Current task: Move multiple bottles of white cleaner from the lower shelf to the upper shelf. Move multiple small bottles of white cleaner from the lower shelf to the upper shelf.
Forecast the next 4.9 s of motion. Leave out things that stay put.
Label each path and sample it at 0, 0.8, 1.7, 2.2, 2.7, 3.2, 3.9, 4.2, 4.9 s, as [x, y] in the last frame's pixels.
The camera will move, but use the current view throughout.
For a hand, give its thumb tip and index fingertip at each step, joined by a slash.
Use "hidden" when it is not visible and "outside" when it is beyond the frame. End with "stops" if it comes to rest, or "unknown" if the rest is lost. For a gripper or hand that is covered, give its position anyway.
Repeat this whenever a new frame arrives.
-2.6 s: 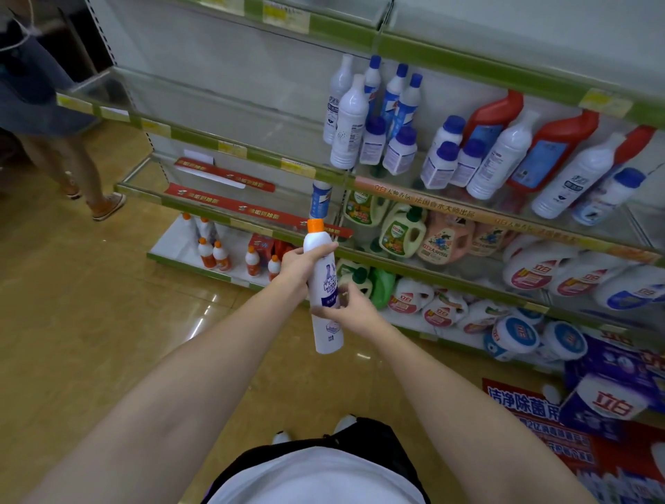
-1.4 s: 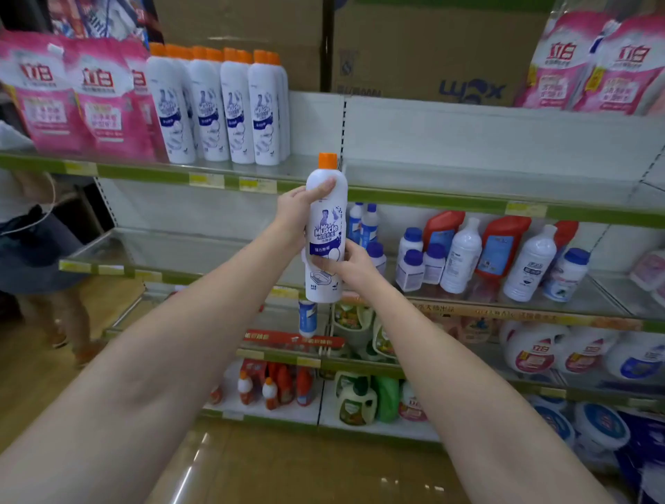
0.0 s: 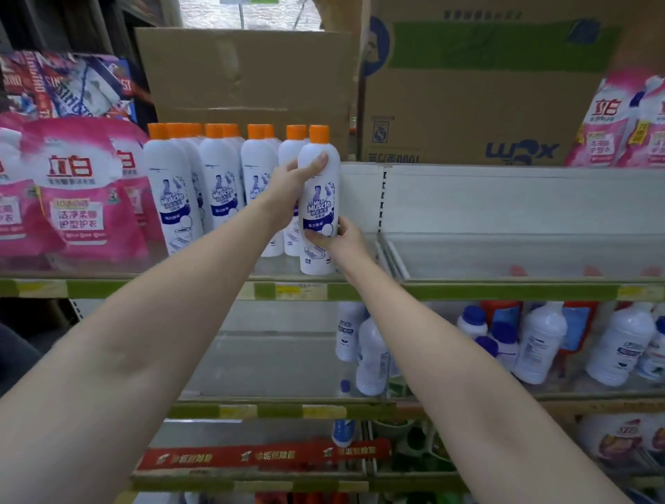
white cleaner bottle with orange cap: [318, 203] [218, 200] [217, 198] [211, 200] [261, 235] stops
left hand: [328, 156]/[323, 165] [236, 175]/[217, 141] [225, 173]/[210, 145] [216, 187]/[207, 172] [285, 255]/[278, 266] [341, 348]/[336, 357] [381, 359]/[365, 337] [390, 355]/[371, 326] [376, 337]/[366, 336]
right hand: [305, 235]/[320, 225] [208, 226]/[242, 234] [215, 227]/[247, 228] [235, 245]/[254, 236] [325, 300]/[323, 292] [371, 373]/[371, 368] [377, 376]/[389, 363] [363, 366]/[384, 354] [358, 369]/[380, 356]

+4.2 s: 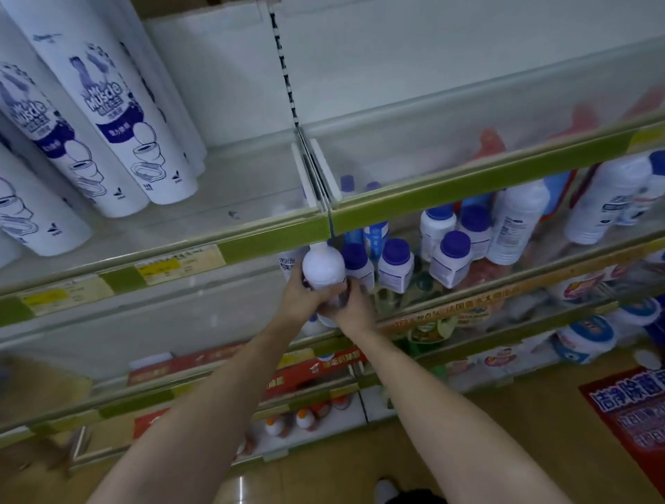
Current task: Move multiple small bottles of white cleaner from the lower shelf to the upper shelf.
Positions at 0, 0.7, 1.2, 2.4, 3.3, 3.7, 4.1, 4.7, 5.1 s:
tall white bottle with white cap: [326, 281] [314, 291] [319, 332] [342, 349] [347, 350] [343, 357] [341, 359] [341, 367] [318, 391]
left hand: [341, 290]/[314, 257] [319, 275]/[310, 271] [314, 308]/[321, 316] [336, 310]/[338, 323] [346, 302]/[331, 313] [331, 305]/[336, 313] [322, 298]/[334, 312] [317, 303]/[330, 316] [293, 320]/[317, 333]
right hand: [313, 308]/[338, 283] [305, 318]/[333, 288] [317, 371]/[320, 350] [337, 360]/[338, 355] [341, 367]/[341, 352] [338, 358]/[332, 356] [348, 341]/[329, 357] [348, 347]/[329, 367] [332, 371]/[309, 387]

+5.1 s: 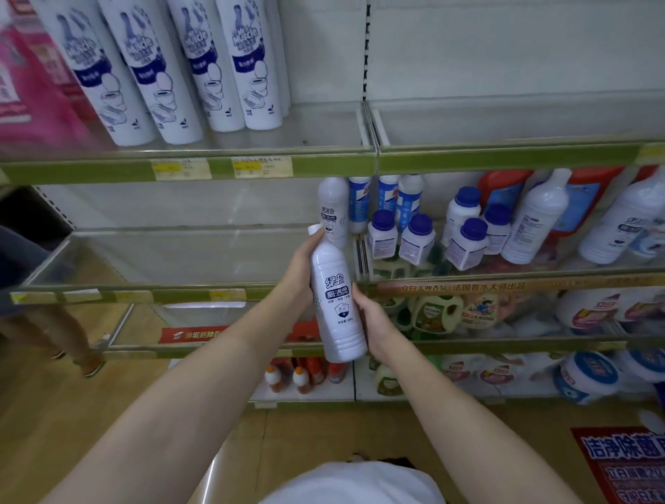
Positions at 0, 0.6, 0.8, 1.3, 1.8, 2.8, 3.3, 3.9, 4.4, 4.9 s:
tall white bottle with white cap: [336, 297] [338, 220] [341, 142] [332, 49] [323, 45] [318, 39] [318, 55] stops
left hand: [332, 231]/[344, 256] [341, 130]/[341, 155] [347, 23]/[346, 54] outside outside outside [308, 67]/[316, 70] [302, 216]/[309, 223] [316, 235]/[319, 240] [330, 216]/[325, 217]
right hand: [350, 285]/[328, 297] [360, 216]/[342, 216] [357, 134]/[348, 145] [324, 70]/[333, 66] [313, 61]/[337, 58] [312, 55]/[340, 62] [337, 84]/[344, 97] [357, 234]/[358, 241] [355, 250]/[355, 248] [353, 243]/[352, 245]

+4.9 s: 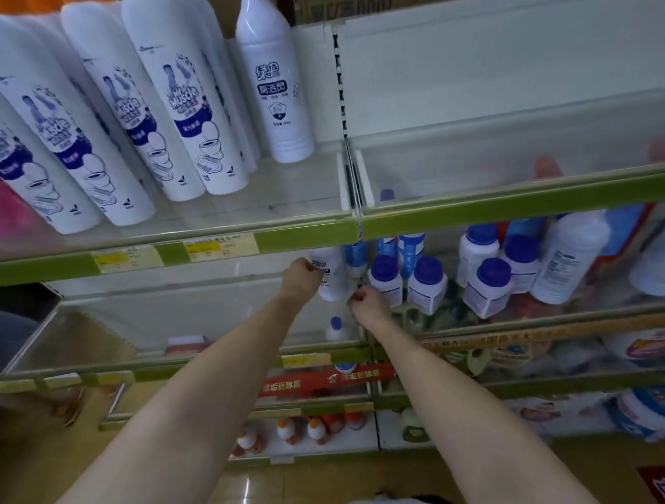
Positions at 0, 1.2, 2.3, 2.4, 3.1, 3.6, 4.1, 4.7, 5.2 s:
tall white bottle with white cap: [330, 272] [316, 296] [307, 466] [308, 483] outside outside outside outside [374, 499]
left hand: [320, 272]/[314, 273] [328, 304]/[304, 277] [328, 433]/[317, 422] [327, 442]/[317, 442] [363, 451]/[361, 466] [393, 480]/[368, 469] [404, 476]/[369, 473] [406, 458]/[372, 456] [386, 440]/[355, 446]
right hand: [350, 301]/[349, 303] [312, 332]/[333, 306] outside/[315, 479] outside/[320, 494] outside outside outside outside outside/[397, 483]

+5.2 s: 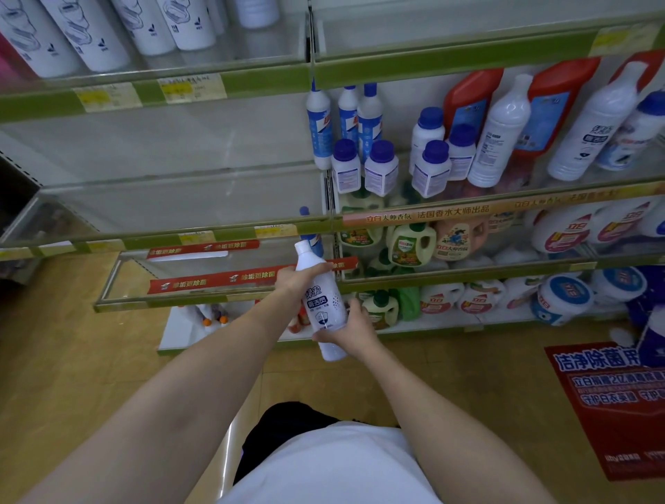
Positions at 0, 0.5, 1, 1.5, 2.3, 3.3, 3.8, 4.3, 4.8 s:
tall white bottle with white cap: [322, 301] [326, 251] [302, 104] outside outside outside outside outside outside
left hand: [333, 264]/[311, 275] [352, 219]/[327, 211] [335, 56]/[297, 49] outside outside outside outside outside [265, 168]/[267, 171]
right hand: [313, 336]/[343, 305] [306, 293]/[328, 264] [280, 165]/[310, 132] outside outside outside [250, 13]/[256, 8] [259, 66]/[255, 68] [301, 202]/[301, 200]

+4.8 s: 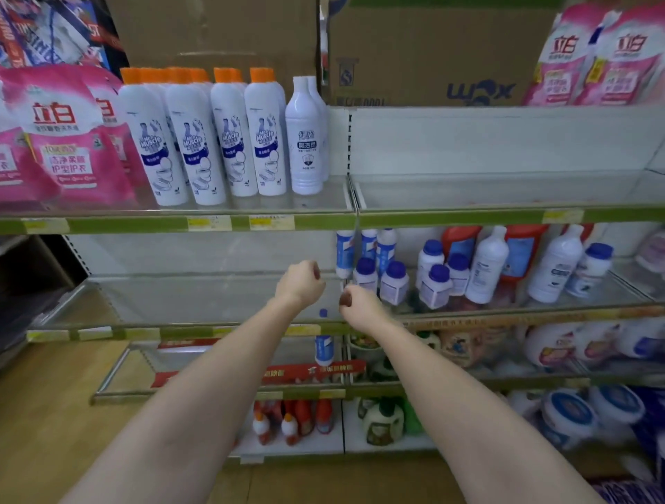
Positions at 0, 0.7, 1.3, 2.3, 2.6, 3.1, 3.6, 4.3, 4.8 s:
small white bottle with blue cap: [394, 284] [394, 284] [400, 278] [402, 281] [393, 282] [373, 308] [362, 353] [341, 393] [345, 406]
left hand: [317, 279]/[316, 282] [371, 302]/[370, 304] [390, 293]/[388, 288] [404, 276]/[392, 270] [395, 273]/[381, 265] [365, 285]/[357, 288] [329, 315]/[363, 332] [344, 352]/[340, 371] [315, 349]/[316, 359]
right hand: [342, 308]/[341, 306] [409, 307]/[410, 304] [404, 299]/[405, 292] [406, 295]/[407, 290] [400, 297]/[402, 286] [385, 340]/[380, 320] [376, 379]/[377, 368] [323, 437]/[339, 392] [358, 436]/[337, 404]

